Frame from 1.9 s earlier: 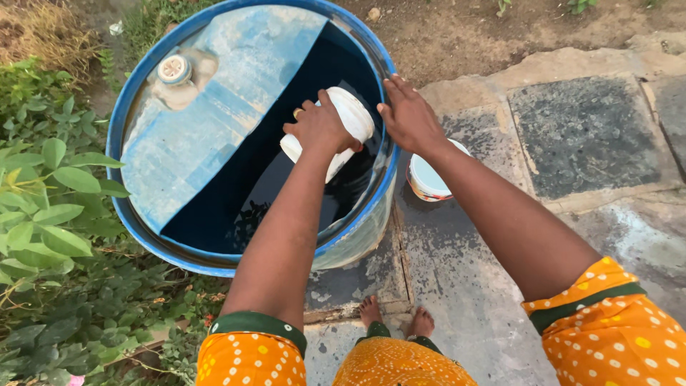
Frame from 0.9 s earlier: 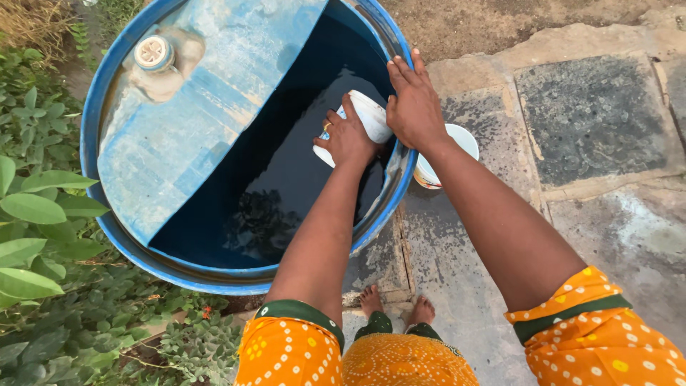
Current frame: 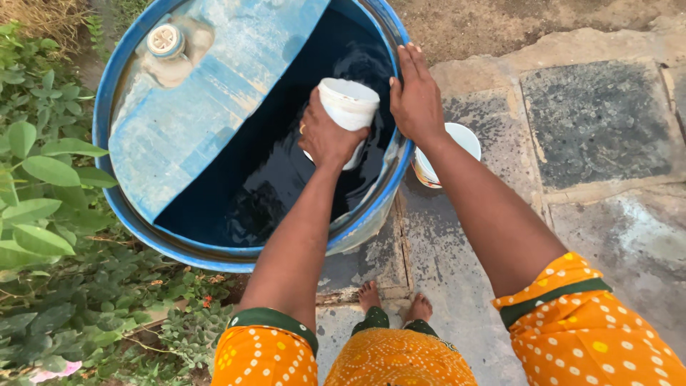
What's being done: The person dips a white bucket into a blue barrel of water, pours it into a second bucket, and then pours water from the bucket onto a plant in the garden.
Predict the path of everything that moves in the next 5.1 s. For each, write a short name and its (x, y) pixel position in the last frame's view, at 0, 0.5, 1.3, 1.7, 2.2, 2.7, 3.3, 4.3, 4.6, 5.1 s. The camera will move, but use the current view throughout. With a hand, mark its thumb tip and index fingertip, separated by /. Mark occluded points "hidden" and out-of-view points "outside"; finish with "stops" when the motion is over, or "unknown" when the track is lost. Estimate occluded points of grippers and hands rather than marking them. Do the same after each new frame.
small white plastic tub: (343, 118) (355, 66) (448, 37) (453, 18) (456, 1) outside outside outside (422, 38) (337, 94)
left hand: (367, 133)/(316, 88) (384, 91)/(314, 30) (469, 84)/outside (473, 74)/outside (469, 56)/outside (468, 32)/outside outside (463, 12)/outside (448, 84)/outside (370, 118)/(318, 51)
right hand: (396, 78)/(404, 46) (427, 86)/(438, 60) (547, 73)/(568, 47) (550, 69)/(574, 43) (545, 71)/(571, 43) (541, 64)/(567, 34) (545, 64)/(572, 34) (531, 76)/(557, 47) (494, 68)/(511, 42) (388, 88)/(392, 59)

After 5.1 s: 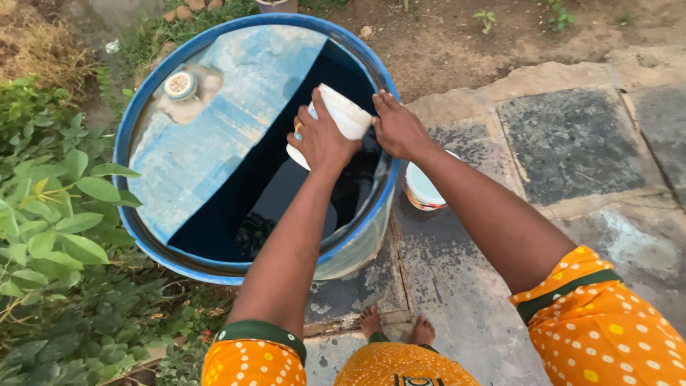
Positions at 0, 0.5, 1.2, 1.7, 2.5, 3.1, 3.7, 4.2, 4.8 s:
small white plastic tub: (331, 125) (332, 152) (343, 150) (343, 113) (393, 72) (405, 52) (416, 46) (432, 53) (457, 79)
left hand: (361, 145)/(313, 90) (346, 158)/(325, 118) (366, 168)/(325, 126) (366, 137)/(314, 86) (415, 110)/(410, 24) (405, 82)/outside (423, 63)/outside (439, 68)/(491, 10) (465, 89)/(498, 36)
right hand: (375, 118)/(377, 94) (371, 137)/(377, 102) (371, 128)/(375, 100) (389, 119)/(392, 95) (486, 100)/(507, 73) (503, 107)/(523, 79) (508, 109)/(528, 80) (511, 115)/(528, 88) (510, 121)/(526, 89)

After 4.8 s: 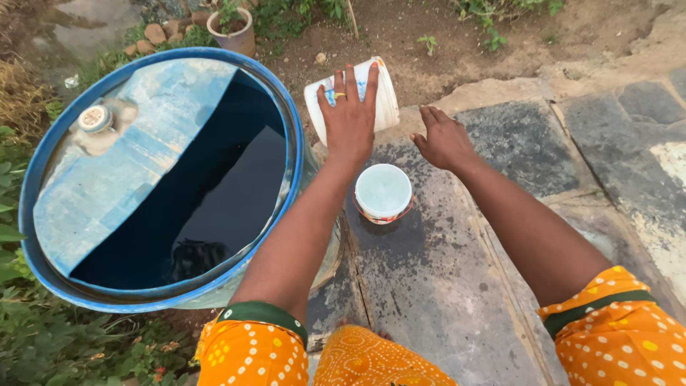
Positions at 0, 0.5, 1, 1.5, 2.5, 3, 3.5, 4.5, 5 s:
small white plastic tub: (353, 101) (359, 120) (379, 133) (399, 175) (384, 173) (384, 173) (384, 173) (384, 173) (392, 192)
left hand: (359, 110)/(372, 62) (378, 149)/(362, 91) (383, 157)/(365, 115) (380, 191)/(367, 168) (384, 226)/(374, 208) (390, 235)/(380, 218) (396, 230)/(383, 215) (377, 212)/(370, 210) (383, 213)/(377, 216)
right hand: (414, 136)/(426, 106) (386, 149)/(389, 123) (398, 154)/(399, 143) (410, 183)/(408, 177) (406, 202)/(413, 195) (410, 201)/(417, 195) (411, 213)/(421, 203) (382, 204)/(392, 210) (389, 209)/(401, 214)

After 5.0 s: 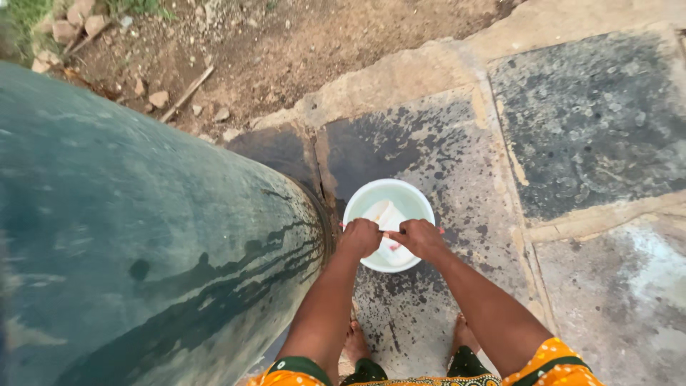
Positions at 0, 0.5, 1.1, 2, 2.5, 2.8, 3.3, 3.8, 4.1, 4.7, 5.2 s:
small white plastic tub: (388, 229) (502, 316) outside hidden hidden hidden hidden hidden hidden hidden hidden
white bucket with red handle: (389, 225) (483, 306) outside hidden hidden hidden hidden hidden hidden hidden hidden
left hand: (380, 233)/(371, 234) (463, 290)/(448, 288) outside unknown
right hand: (387, 235)/(405, 240) (485, 297)/(491, 299) outside outside unknown

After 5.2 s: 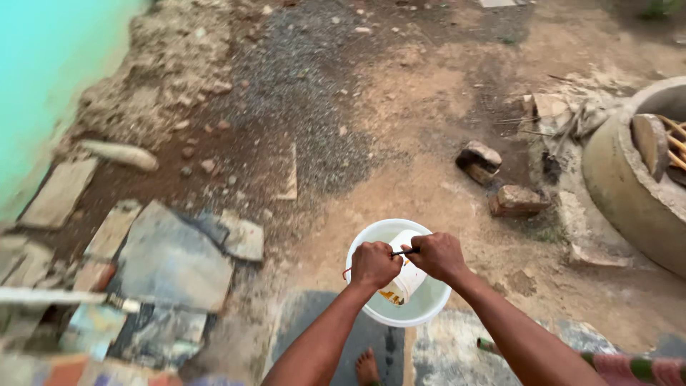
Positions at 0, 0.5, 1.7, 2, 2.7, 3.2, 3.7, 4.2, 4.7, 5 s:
small white plastic tub: (405, 268) (422, 156) (430, 13) outside outside outside outside outside outside outside
white bucket with red handle: (399, 272) (416, 176) (429, 43) (429, 15) outside outside outside outside outside outside
left hand: (397, 256)/(390, 260) (417, 151)/(410, 154) (431, 19)/(426, 24) outside outside outside outside outside outside outside
right hand: (403, 248)/(419, 254) (422, 147)/(433, 152) (434, 18)/(441, 22) outside outside outside outside outside outside outside

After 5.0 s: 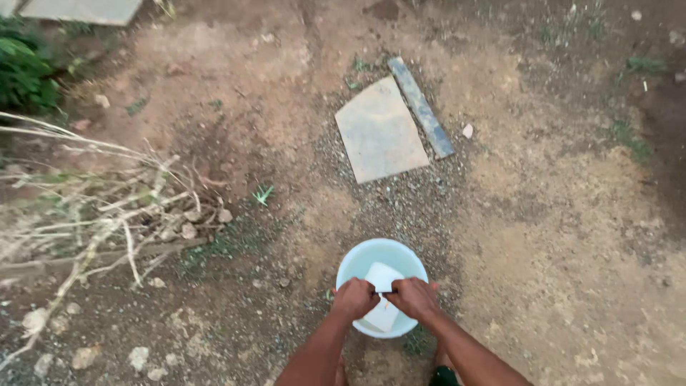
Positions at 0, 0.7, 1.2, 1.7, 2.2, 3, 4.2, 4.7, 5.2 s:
small white plastic tub: (381, 295) (404, 232) (404, 220) (404, 220) (397, 223) (405, 212) outside outside outside
white bucket with red handle: (383, 287) (400, 236) (399, 227) stops
left hand: (377, 298)/(372, 298) (396, 249)/(390, 250) (395, 270)/(389, 253) (374, 246)/(377, 227) (374, 248)/(382, 223) (371, 248)/(360, 208) outside/(6, 322) outside unknown
right hand: (387, 298)/(395, 297) (406, 250)/(413, 250) (408, 250)/(408, 235) (410, 248)/(392, 235) (407, 239)/(403, 217) (429, 200)/(425, 185) outside outside outside

